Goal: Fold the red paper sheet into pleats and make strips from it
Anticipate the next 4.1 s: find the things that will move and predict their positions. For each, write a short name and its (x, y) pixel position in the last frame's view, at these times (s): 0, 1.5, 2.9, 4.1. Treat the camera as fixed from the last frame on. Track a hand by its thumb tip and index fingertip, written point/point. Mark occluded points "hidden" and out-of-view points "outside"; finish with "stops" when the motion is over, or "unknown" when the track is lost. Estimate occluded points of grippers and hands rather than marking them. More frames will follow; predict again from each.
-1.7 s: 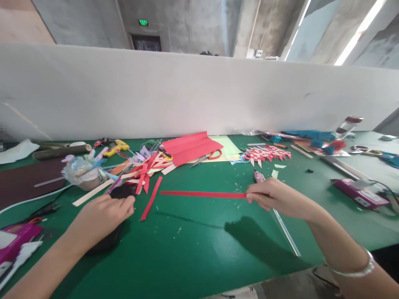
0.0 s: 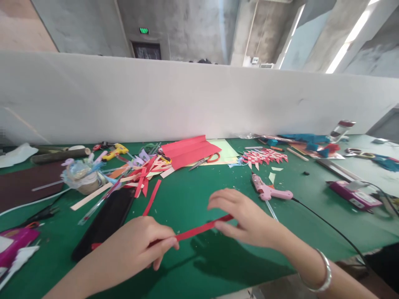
long red paper strip: (187, 234) (192, 224) (186, 228) (193, 187)
left hand: (169, 236)/(154, 267) (175, 213)/(177, 208) (176, 223)/(163, 242) (133, 204)/(129, 214)
right hand: (216, 214)/(215, 217) (204, 218)/(213, 226) (207, 217)/(206, 217) (221, 190)/(230, 202)

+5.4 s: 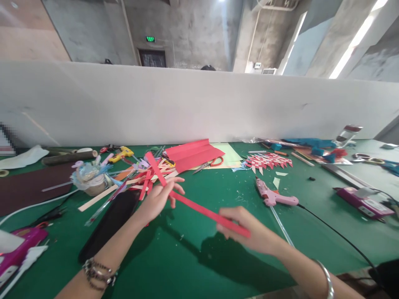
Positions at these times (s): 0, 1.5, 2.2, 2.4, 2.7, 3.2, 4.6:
long red paper strip: (187, 202) (189, 188) (200, 190) (197, 190) (195, 193) (182, 201) (195, 213)
left hand: (170, 177)/(176, 185) (176, 162)/(181, 167) (196, 161)/(194, 170) (195, 159)/(192, 169) (193, 157)/(192, 169) (184, 148)/(181, 168) (194, 158)/(193, 170)
right hand: (212, 226)/(220, 233) (230, 180)/(197, 164) (186, 152)/(183, 152) (186, 149)/(184, 154) (188, 146)/(180, 151) (187, 150)/(180, 149) (192, 153)/(196, 160)

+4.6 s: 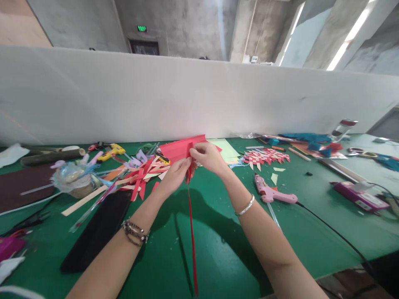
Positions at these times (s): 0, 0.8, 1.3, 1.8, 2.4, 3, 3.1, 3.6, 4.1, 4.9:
long red paper strip: (191, 216) (190, 219) (180, 220) (182, 220) (170, 219) (176, 216) (175, 217) (178, 208) (184, 198) (181, 195)
left hand: (189, 156)/(189, 169) (178, 151)/(178, 163) (175, 150)/(174, 163) (174, 148)/(170, 164) (174, 148)/(170, 165) (176, 148)/(173, 164) (175, 147)/(171, 164) (178, 148)/(173, 163) (170, 146)/(166, 162) (173, 148)/(171, 163)
right hand: (187, 150)/(192, 158) (179, 152)/(187, 161) (174, 152)/(180, 163) (176, 152)/(180, 162) (173, 154)/(179, 164) (172, 151)/(180, 163) (173, 153)/(180, 163) (180, 146)/(183, 157) (176, 154)/(182, 163) (176, 152)/(182, 163)

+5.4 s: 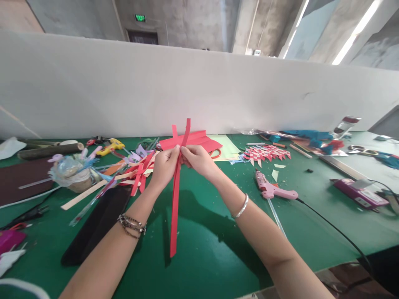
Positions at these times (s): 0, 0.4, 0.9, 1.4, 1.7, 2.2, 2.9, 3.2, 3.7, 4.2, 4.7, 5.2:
long red paper strip: (176, 184) (175, 181) (180, 178) (180, 176) (185, 167) (181, 171) (185, 171) (183, 171) (181, 172) (179, 164) (180, 169) (178, 169)

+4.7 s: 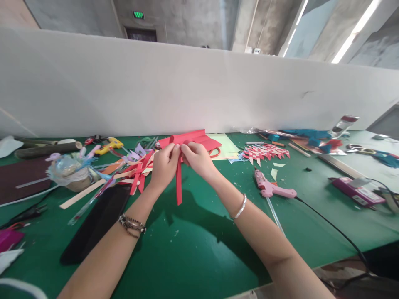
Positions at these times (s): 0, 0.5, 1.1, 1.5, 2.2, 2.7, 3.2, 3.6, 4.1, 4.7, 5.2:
long red paper strip: (179, 168) (177, 168) (176, 163) (179, 166) (184, 158) (180, 156) (179, 158) (180, 156) (177, 155) (177, 156) (180, 157)

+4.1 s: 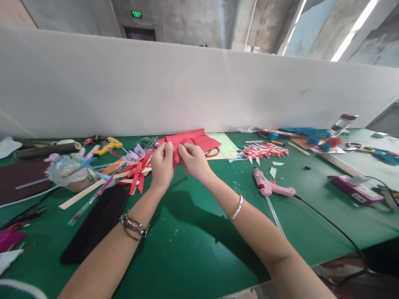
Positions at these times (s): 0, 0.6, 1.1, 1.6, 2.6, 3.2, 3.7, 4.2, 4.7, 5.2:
long red paper strip: (176, 154) (176, 155) (179, 157) (174, 155) (139, 114) (152, 128) (191, 160) (188, 171) (188, 157) (182, 150)
narrow red paper strip: hidden hidden hidden hidden (190, 142) (187, 178) (193, 173) stops
left hand: (166, 140)/(166, 155) (168, 142)/(165, 158) (174, 140)/(170, 158) (163, 138)/(163, 156) (118, 118)/(126, 134) (119, 119)/(115, 141) (154, 145)/(153, 151) unknown
right hand: (173, 144)/(179, 155) (170, 144)/(178, 158) (172, 139)/(181, 153) (172, 142)/(178, 156) (188, 131)/(191, 153) (188, 155)/(187, 150) (179, 146)/(179, 151) (178, 152)/(173, 151) (184, 140)/(180, 135) (184, 140)/(180, 134)

